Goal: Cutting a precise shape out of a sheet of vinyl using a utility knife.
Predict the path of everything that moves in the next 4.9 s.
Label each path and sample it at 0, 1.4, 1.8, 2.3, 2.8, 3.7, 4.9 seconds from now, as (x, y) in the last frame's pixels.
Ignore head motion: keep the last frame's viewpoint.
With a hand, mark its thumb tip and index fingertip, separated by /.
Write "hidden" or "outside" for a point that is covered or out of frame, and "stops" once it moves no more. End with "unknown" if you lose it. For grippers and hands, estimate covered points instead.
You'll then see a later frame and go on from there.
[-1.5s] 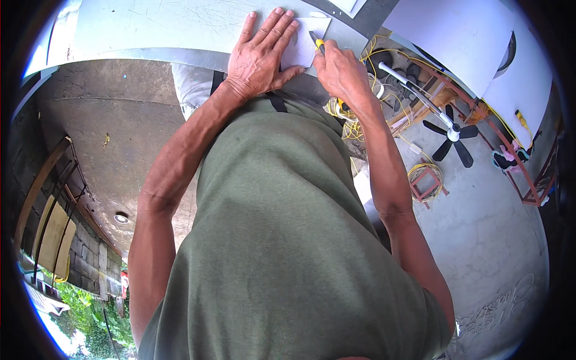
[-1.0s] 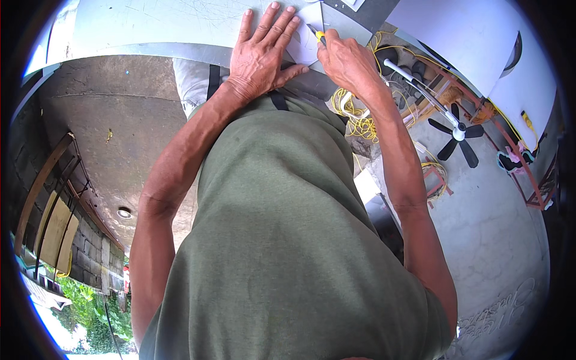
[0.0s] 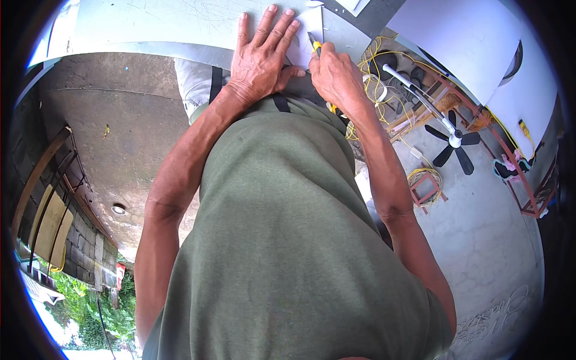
yellow and black utility knife: (318, 49) (321, 52) (321, 51) (319, 53) (319, 55) (318, 59) (316, 63)
right hand: (314, 56)/(326, 61) (321, 57)/(334, 58) (318, 58)/(330, 56) (318, 63)/(330, 65) (315, 64)/(329, 66) (316, 67)/(329, 70) (313, 73)/(324, 77)

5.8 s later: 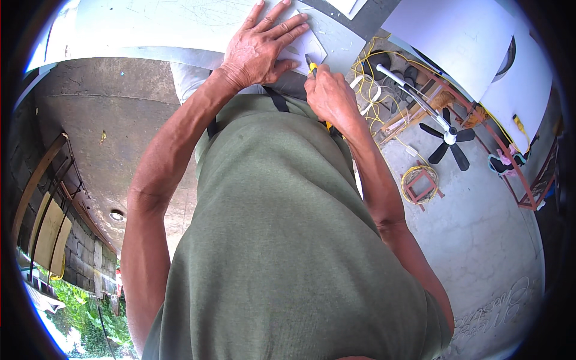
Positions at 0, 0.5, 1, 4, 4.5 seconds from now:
yellow and black utility knife: (313, 69) (315, 68) (312, 67) (328, 45) (315, 44)
small white vinyl piece with oval cutout: (301, 49) (303, 49) (303, 48) (298, 38) (298, 38)
right hand: (310, 78)/(322, 81) (311, 78)/(321, 81) (306, 74)/(316, 76) (310, 40)/(338, 28) (303, 44)/(324, 31)

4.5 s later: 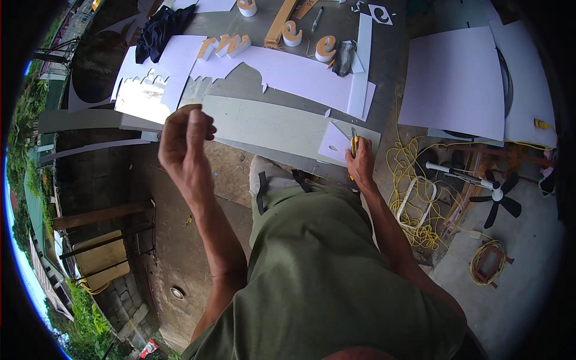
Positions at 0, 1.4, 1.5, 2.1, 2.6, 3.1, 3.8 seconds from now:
small white vinyl piece with oval cutout: (337, 145) (323, 138) (322, 140) (321, 137) (325, 136) (326, 136) (330, 139)
left hand: (198, 114)/(199, 108) (316, 145)/(316, 145) (313, 147)/(316, 146) (311, 147)/(312, 148) (312, 144)/(314, 143) (313, 144)/(315, 139) (316, 145)/(314, 139)
right hand: (346, 151)/(357, 138) (334, 148)/(338, 138) (337, 149)/(338, 137) (336, 147)/(340, 135) (337, 146)/(341, 135) (338, 143)/(340, 138) (342, 142)/(346, 139)

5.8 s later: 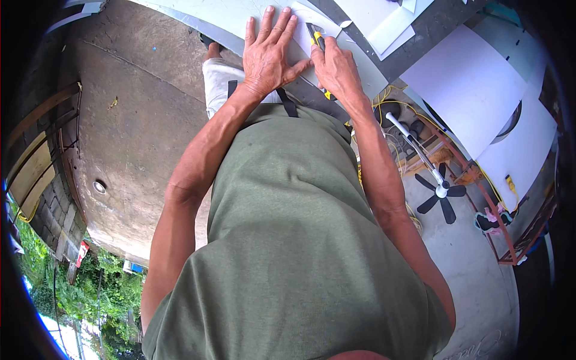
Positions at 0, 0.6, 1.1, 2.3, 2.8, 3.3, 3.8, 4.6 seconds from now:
left hand: (311, 60)/(299, 16) (311, 60)/(299, 15) (299, 41)/(297, 10) stops

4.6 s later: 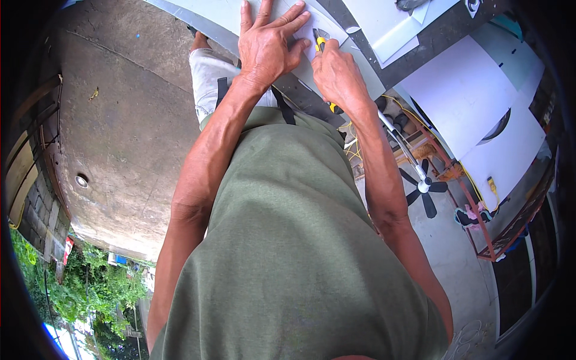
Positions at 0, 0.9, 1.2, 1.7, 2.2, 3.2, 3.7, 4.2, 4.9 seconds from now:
yellow and black utility knife: (321, 46) (324, 51) (332, 54) (334, 50) (334, 55) (339, 56) (330, 54) (330, 57) (336, 62)
left hand: (301, 42)/(307, 13) (301, 39)/(311, 13) (299, 39)/(311, 9) (316, 70)/(305, 14) (321, 70)/(307, 17) (307, 66)/(310, 11) (301, 61)/(312, 10) (306, 62)/(313, 11) (296, 63)/(321, 18)
right hand: (315, 57)/(328, 58) (323, 60)/(336, 59) (324, 56)/(334, 61) (326, 56)/(338, 60) (330, 62)/(342, 61) (336, 60)/(345, 65) (328, 61)/(340, 62) (329, 67)/(341, 67) (329, 69)/(343, 75)

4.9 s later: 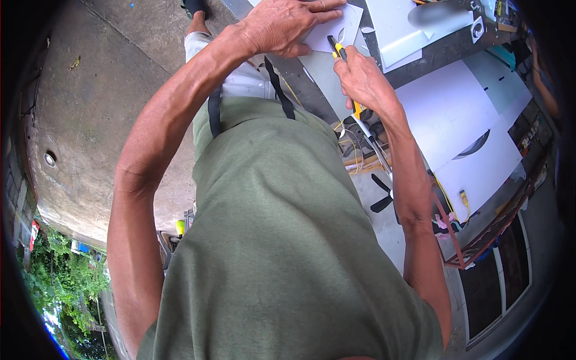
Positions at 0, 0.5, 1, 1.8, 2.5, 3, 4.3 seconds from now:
small white vinyl piece with oval cutout: (335, 27) (335, 26) (337, 26) (344, 31) stops
left hand: (302, 50)/(339, 11) (310, 47)/(341, 9) (306, 47)/(341, 10) (307, 38)/(353, 19) unknown

